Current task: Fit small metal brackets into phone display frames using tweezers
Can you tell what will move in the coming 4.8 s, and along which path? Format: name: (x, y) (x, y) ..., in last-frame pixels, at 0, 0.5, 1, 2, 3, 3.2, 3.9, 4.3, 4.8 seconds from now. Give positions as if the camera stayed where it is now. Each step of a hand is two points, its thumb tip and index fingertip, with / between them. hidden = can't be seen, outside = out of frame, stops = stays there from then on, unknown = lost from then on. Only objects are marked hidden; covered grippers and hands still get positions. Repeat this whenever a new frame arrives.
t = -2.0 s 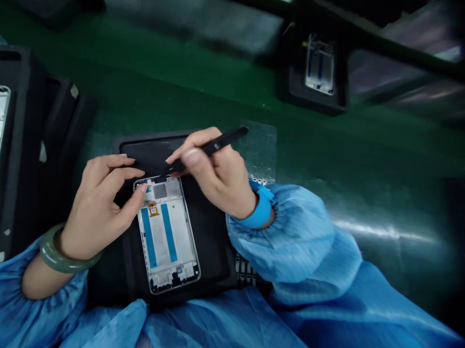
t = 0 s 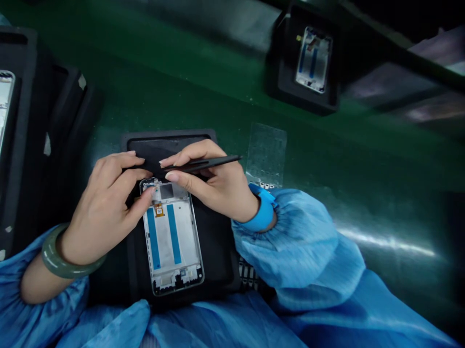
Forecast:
black tweezers: (200, 165) (195, 169) (192, 174) (196, 173) (192, 168) (193, 167) (191, 161) (192, 160) (192, 165)
right hand: (167, 182)/(173, 165) (168, 183)/(172, 172) (165, 183)/(167, 178) (168, 181)/(172, 175) (163, 181)/(169, 170) (163, 181)/(169, 170) (159, 176)/(168, 164) (161, 173)/(169, 162) (159, 179)/(167, 167)

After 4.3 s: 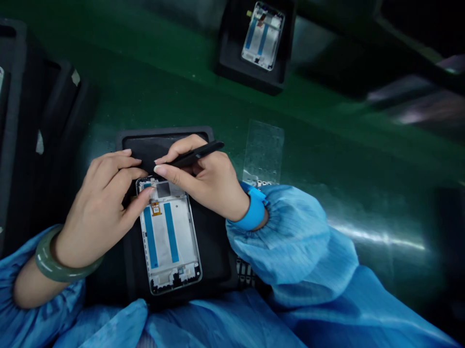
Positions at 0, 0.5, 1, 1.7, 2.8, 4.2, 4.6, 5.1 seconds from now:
black tweezers: (189, 158) (189, 163) (188, 165) (187, 169) (194, 160) (312, 92) (385, 102) (315, 148)
black tray with phone frame: (177, 217) (177, 217) (177, 217) (177, 217) (177, 217) (211, 143) (327, 60) (365, 46)
black tray with phone frame: (257, 42) (257, 42) (257, 42) (257, 42) (257, 42) (257, 42) (257, 42) outside
left hand: (148, 191)/(148, 176) (149, 191)/(148, 177) (148, 191)/(146, 176) (150, 191)/(145, 175) (149, 189)/(145, 176) (125, 178)/(126, 159) (142, 188)/(142, 171) (144, 184)/(149, 172)
right hand: (158, 171)/(166, 160) (155, 177)/(164, 164) (157, 178)/(165, 168) (155, 183)/(161, 172) (162, 169)/(169, 162) (280, 98)/(284, 100) (360, 103)/(360, 106) (201, 68)/(201, 52)

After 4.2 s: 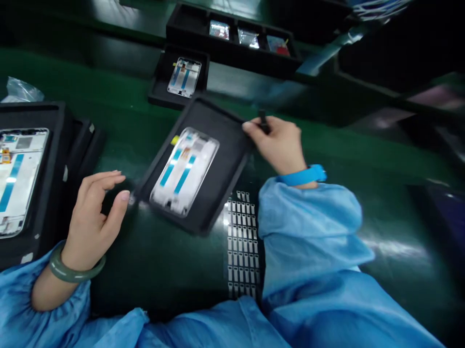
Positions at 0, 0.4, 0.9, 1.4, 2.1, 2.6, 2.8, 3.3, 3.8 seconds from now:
black tweezers: (264, 123) (326, 124) (276, 162) (206, 216) (289, 191) (279, 192) (279, 192) (281, 193) (278, 191)
black tray with phone frame: (195, 164) (272, 100) (278, 98) stops
black tray with phone frame: (180, 78) (180, 78) (172, 69) (183, 160) (175, 242) stops
left hand: (127, 195)/(127, 181) (140, 203)/(140, 189) (142, 200)/(146, 190) (128, 192)/(128, 179) (194, 227)/(202, 208) (237, 231)/(244, 213) (238, 231)/(245, 214) stops
right hand: (242, 128)/(247, 128) (310, 125)/(309, 128) (183, 111)/(182, 100) (206, 217)/(203, 209) (274, 185)/(273, 185) (266, 188)/(267, 188) stops

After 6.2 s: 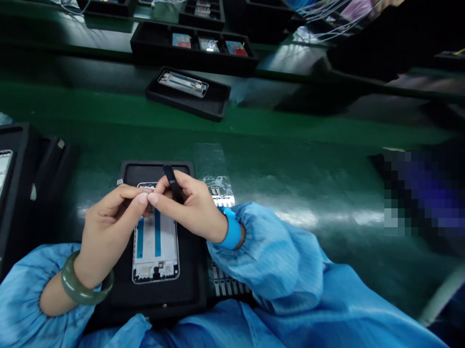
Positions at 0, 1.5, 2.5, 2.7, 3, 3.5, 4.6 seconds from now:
black tweezers: (174, 186) (203, 186) (200, 170) (184, 166) (185, 165) (187, 168) (182, 178)
small metal bracket: (148, 193) (157, 193) (157, 190) (150, 183) (151, 180) (154, 183) (150, 192)
left hand: (146, 198)/(148, 196) (157, 204)/(155, 195) (142, 204)/(141, 213) (134, 210)/(138, 189) (135, 214)/(141, 195) (134, 219)/(139, 201) (140, 214)/(144, 200)
right hand: (149, 202)/(157, 197) (168, 193)/(173, 188) (173, 176)/(178, 175) (167, 170)/(168, 167) (168, 169)/(169, 167) (167, 170)/(178, 167) (155, 187)/(167, 180)

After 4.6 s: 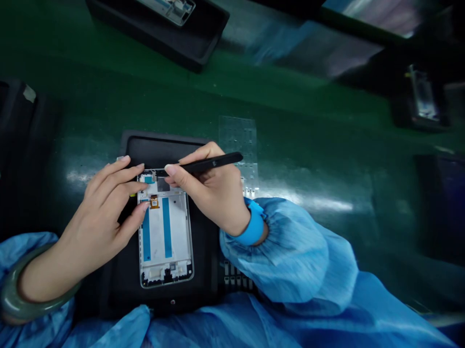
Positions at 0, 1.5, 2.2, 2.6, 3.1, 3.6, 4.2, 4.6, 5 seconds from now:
black tweezers: (203, 165) (204, 144) (190, 152) (189, 156) (188, 161) (181, 166) (179, 158) (181, 155) (184, 151)
left hand: (143, 203)/(147, 187) (144, 201)/(154, 180) (145, 200)/(153, 175) stops
right hand: (166, 175)/(181, 165) (169, 151)/(180, 144) (160, 162)/(169, 157) (160, 163)/(167, 161) (158, 166)/(165, 162) (155, 170)/(157, 169) (152, 163)/(158, 161) (153, 163)/(160, 160) (159, 159)/(164, 159)

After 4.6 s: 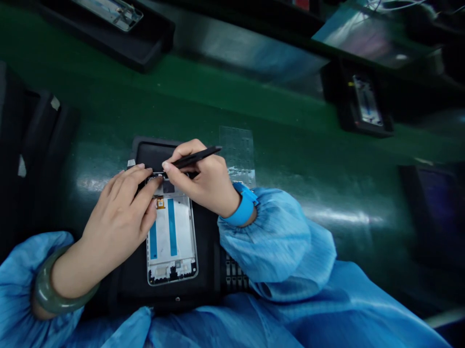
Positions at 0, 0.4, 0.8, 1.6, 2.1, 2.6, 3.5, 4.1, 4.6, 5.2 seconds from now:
black tweezers: (190, 159) (193, 156) (181, 173) (205, 149) (213, 150) (206, 157) (197, 163) (197, 161) stops
left hand: (153, 201)/(160, 178) (154, 201)/(160, 179) (153, 201)/(158, 178) (153, 203)/(162, 181) (154, 204)/(163, 182) (153, 205)/(162, 182) (154, 180)/(155, 173) (155, 175)/(155, 174) stops
right hand: (165, 166)/(171, 164) (170, 163)/(174, 163) (166, 170)/(163, 172) (174, 163)/(184, 154) (177, 161)/(188, 155) (172, 168)/(181, 161) (169, 172)/(177, 163) (168, 172)/(175, 164) stops

